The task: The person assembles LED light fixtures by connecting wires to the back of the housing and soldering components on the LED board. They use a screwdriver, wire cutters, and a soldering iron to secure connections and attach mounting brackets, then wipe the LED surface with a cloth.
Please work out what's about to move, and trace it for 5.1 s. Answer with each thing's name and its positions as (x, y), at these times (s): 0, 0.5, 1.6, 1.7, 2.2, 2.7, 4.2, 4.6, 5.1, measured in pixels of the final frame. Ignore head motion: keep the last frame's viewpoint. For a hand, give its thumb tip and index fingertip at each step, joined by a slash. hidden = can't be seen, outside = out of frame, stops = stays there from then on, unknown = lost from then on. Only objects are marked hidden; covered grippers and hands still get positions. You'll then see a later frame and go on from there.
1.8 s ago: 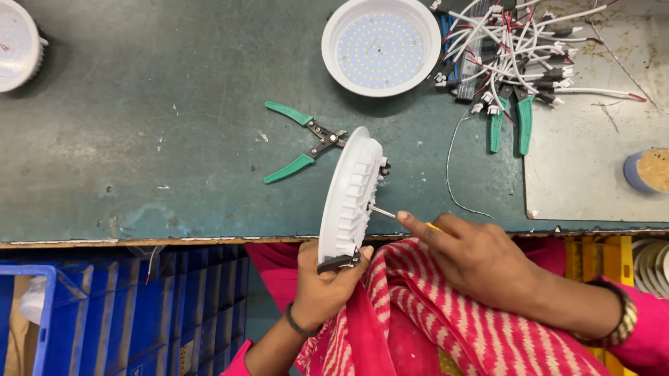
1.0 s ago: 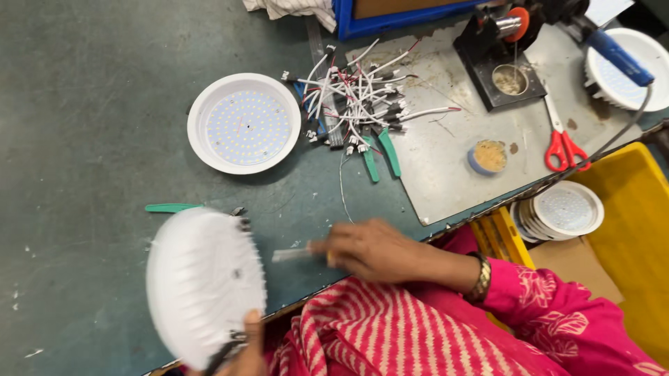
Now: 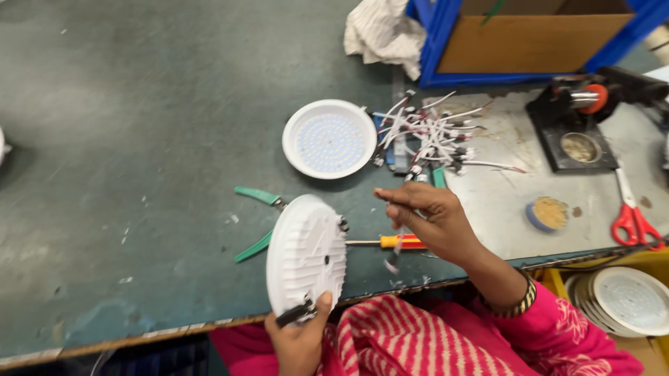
round white LED fixture: (306, 259) (305, 266) (298, 221) stops
green-handled wire cutters: (263, 214) (263, 214) (250, 201) (240, 207) (230, 202) (218, 179) (434, 259) (439, 254) (405, 267)
white wire with connector: (398, 240) (397, 266) (221, 341) (217, 339) (219, 328) (232, 317) (354, 249) (356, 245) (348, 248)
left hand: (327, 300)/(312, 292) (326, 302)/(319, 292) (216, 320)/(228, 308) (214, 323)/(223, 311) (218, 319)/(224, 306) (234, 310)/(238, 302) (365, 246)/(369, 237) (368, 240)/(368, 234) (363, 241)/(362, 241)
right hand: (388, 212)/(377, 195) (378, 233)/(370, 225) (234, 193)/(233, 190) (226, 201)/(217, 207) (216, 225)/(207, 185) (218, 194)/(208, 151) (430, 292)/(407, 237) (429, 288)/(408, 237) (416, 299)/(382, 252)

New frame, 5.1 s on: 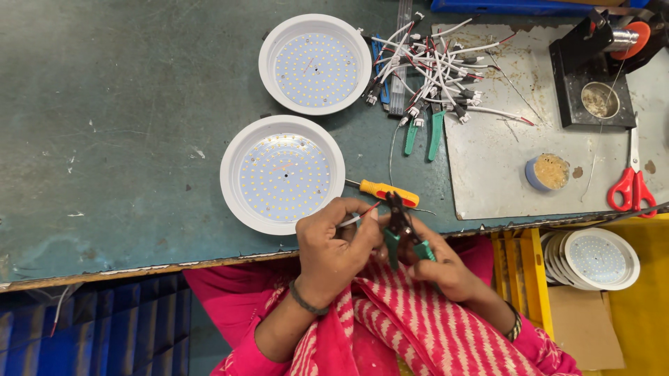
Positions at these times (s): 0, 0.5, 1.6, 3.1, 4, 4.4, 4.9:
green-handled wire cutters: (402, 232) (395, 237) (394, 240) (568, 158) (519, 90) (524, 100) (524, 100)
white wire with connector: (351, 220) (352, 222) (352, 225) (362, 233) (415, 239) (403, 231) (430, 240)
left hand: (370, 214)/(369, 213) (376, 211)/(374, 211) (375, 216)/(376, 212) (350, 229)/(368, 230) (418, 244)/(423, 235) (412, 235)/(408, 207) (315, 214)/(307, 183)
right hand: (417, 273)/(382, 219) (405, 275)/(380, 218) (400, 275)/(376, 228) (535, 180)/(552, 131) (490, 75)/(512, 39) (404, 237)/(395, 224) (416, 239)/(410, 234)

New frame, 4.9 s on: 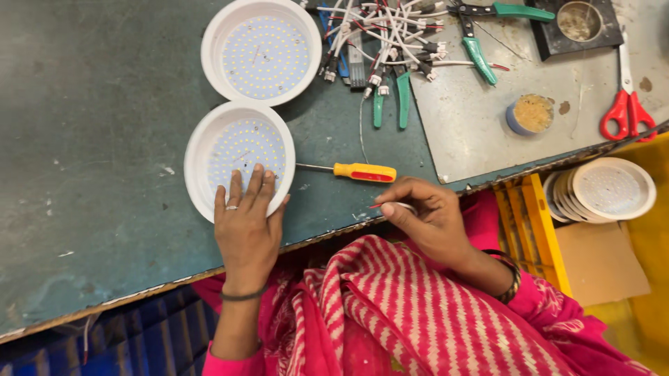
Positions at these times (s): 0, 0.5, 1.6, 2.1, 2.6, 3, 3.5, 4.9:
round white LED fixture: (239, 163) (296, 207) (291, 210) (290, 214) (307, 205) (310, 202) (198, 197) (159, 187)
round white LED fixture: (261, 50) (261, 50) (261, 50) (261, 50) (261, 50) (261, 50) (261, 50) (250, 204)
yellow and red screwdriver: (352, 170) (352, 170) (352, 170) (352, 170) (352, 170) (352, 170) (350, 167) (376, 172)
white wire with connector: (402, 207) (364, 208) (352, 205) (343, 212) (357, 216) (346, 212) (253, 171) hidden
left hand: (285, 199)/(270, 169) (262, 232)/(290, 222) (271, 238)/(299, 225) (268, 243)/(296, 227) (296, 249)/(318, 236) (300, 245)/(321, 235) (247, 220)/(226, 198) (254, 257)/(216, 216)
right hand: (388, 209)/(382, 204) (350, 209)/(348, 208) (336, 207)/(342, 204) (348, 212)/(345, 209) (342, 215)/(350, 212) (341, 211)/(346, 207) (349, 191)/(340, 153) (368, 183)/(360, 142)

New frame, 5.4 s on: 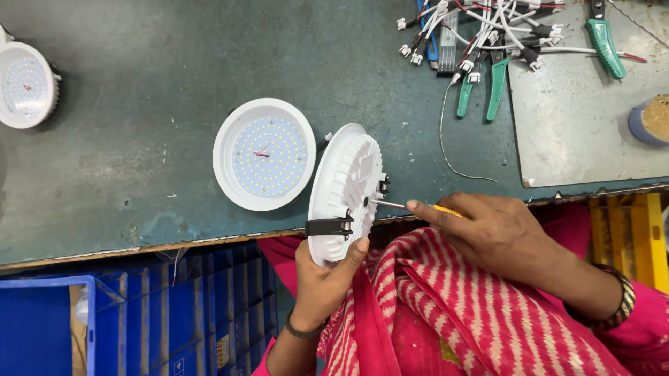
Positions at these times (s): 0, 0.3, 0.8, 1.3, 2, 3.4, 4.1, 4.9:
round white LED fixture: (346, 194) (347, 195) (353, 194) (334, 178) (368, 161) (373, 160) (375, 154) (299, 142)
yellow and red screwdriver: (429, 208) (425, 215) (433, 206) (554, 151) stops
white wire with connector: hidden hidden hidden hidden outside (468, 152) (465, 158) (377, 172)
left hand: (363, 243)/(359, 234) (367, 247)/(364, 249) (375, 243)/(369, 232) (403, 202)/(396, 189) (387, 198)/(382, 189) (397, 201)/(388, 196) (397, 205)/(380, 194) (359, 189)/(340, 162)
right hand: (439, 232)/(409, 203) (445, 237)/(402, 207) (446, 228)/(417, 198) (488, 174)/(477, 150) outside (405, 168)/(414, 157) (423, 168)/(430, 161) unknown

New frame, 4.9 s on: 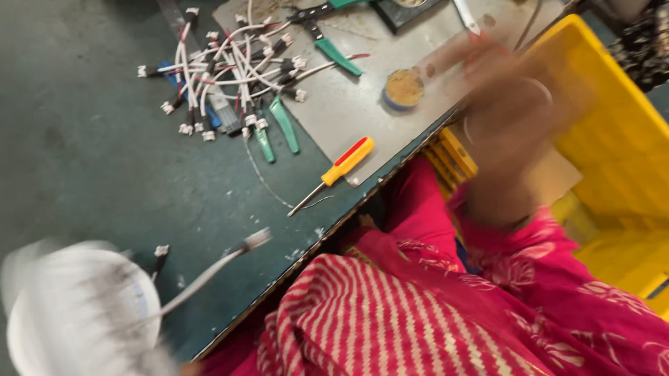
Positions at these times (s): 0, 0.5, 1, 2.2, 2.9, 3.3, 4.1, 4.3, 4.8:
round white LED fixture: (78, 319) (65, 289) (67, 317) stops
round white LED fixture: hidden hidden outside (190, 290) (194, 295) (200, 279) (210, 251) (211, 250) (201, 252)
yellow and red screwdriver: (337, 171) (337, 171) (337, 171) (275, 261) (280, 291) (280, 264) (282, 170) stops
white wire with connector: (204, 277) (156, 287) (144, 311) stops
white wire with connector: (320, 68) (320, 68) (320, 68) (320, 68) (320, 68) (320, 68) (300, 38) (282, 51) (263, 149)
left hand: (201, 300)/(160, 291) (156, 311)/(99, 279) (306, 221)/(223, 143) (227, 325)/(222, 309) (246, 295)/(227, 288) unknown

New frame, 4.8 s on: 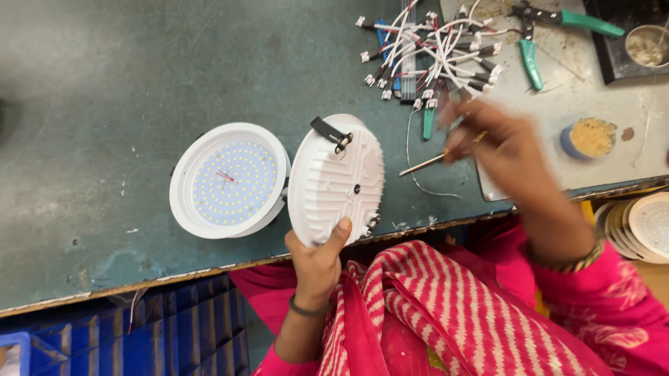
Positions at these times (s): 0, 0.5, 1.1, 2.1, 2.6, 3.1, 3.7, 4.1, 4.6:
round white LED fixture: (337, 183) (348, 187) (354, 189) (352, 192) (354, 194) (387, 198) (439, 191) stops
white wire with connector: (456, 123) (401, 191) (410, 193) (412, 196) (414, 198) (429, 201) hidden hidden hidden
left hand: (344, 220)/(337, 200) (360, 226)/(359, 216) (369, 228)/(367, 220) (370, 231)/(365, 218) (370, 232)/(364, 216) (395, 241)/(394, 220) (421, 259)/(444, 234) stops
right hand: (460, 133)/(454, 115) (401, 196)/(388, 188) (391, 195)/(395, 198) (381, 202)/(387, 195) (389, 202)/(388, 194) (415, 206)/(413, 201) (467, 206)/(452, 205) (475, 211)/(455, 208) (478, 201)/(451, 197)

